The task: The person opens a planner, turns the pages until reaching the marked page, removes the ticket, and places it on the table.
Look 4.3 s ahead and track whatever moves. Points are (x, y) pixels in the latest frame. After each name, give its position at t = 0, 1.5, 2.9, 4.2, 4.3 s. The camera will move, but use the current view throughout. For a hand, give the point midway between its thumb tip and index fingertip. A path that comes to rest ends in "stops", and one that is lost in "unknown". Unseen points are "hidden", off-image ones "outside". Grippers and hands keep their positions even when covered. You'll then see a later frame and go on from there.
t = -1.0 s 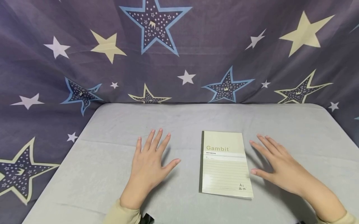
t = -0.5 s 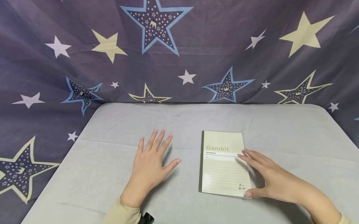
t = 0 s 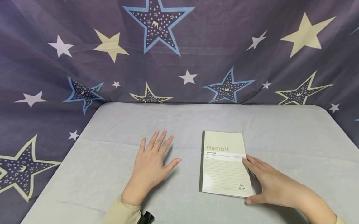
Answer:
cream lined notebook: (225, 164) (205, 160) (202, 162) stops
left hand: (172, 147) (140, 134) (166, 164) (165, 163) unknown
right hand: (239, 179) (192, 167) (235, 176) (234, 160) (234, 156)

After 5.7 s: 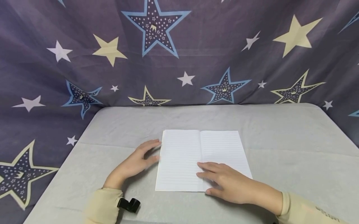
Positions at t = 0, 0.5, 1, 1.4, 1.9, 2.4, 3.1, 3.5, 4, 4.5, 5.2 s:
left hand: (158, 150) (165, 160) unknown
right hand: (198, 182) (218, 175) (239, 176) (236, 175) (236, 175) (233, 155) (185, 173) (188, 181) (189, 182) (224, 171) (239, 178)

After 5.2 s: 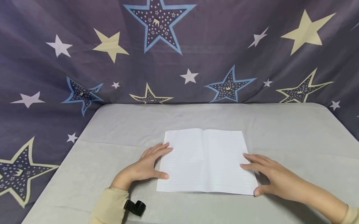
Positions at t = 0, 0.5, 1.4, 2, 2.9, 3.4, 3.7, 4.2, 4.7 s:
left hand: (167, 161) (168, 161) (164, 161) (153, 144) (167, 163) (167, 164) unknown
right hand: (243, 180) (240, 175) (205, 166) (198, 187) (240, 181) (240, 177) (239, 172) (237, 155) (200, 172)

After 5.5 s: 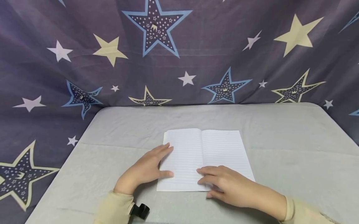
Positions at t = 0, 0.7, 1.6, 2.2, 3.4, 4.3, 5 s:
right hand: (200, 190) (239, 174) (235, 165) (204, 166) (221, 177) (234, 164) (212, 156)

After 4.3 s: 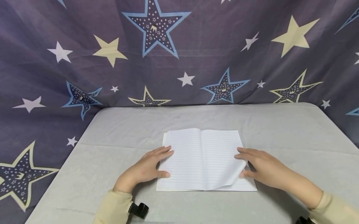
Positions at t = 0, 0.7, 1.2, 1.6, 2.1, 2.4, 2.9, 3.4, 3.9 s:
right hand: (233, 164) (211, 156) (191, 174) (192, 182) (214, 175) (235, 173) (236, 172) (234, 154) (209, 158)

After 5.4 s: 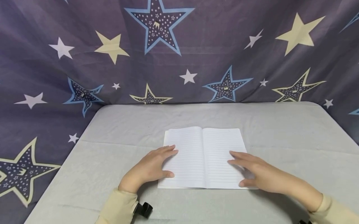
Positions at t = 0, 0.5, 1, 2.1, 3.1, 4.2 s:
right hand: (229, 173) (239, 173) (235, 162) (199, 179) (226, 171) (239, 169)

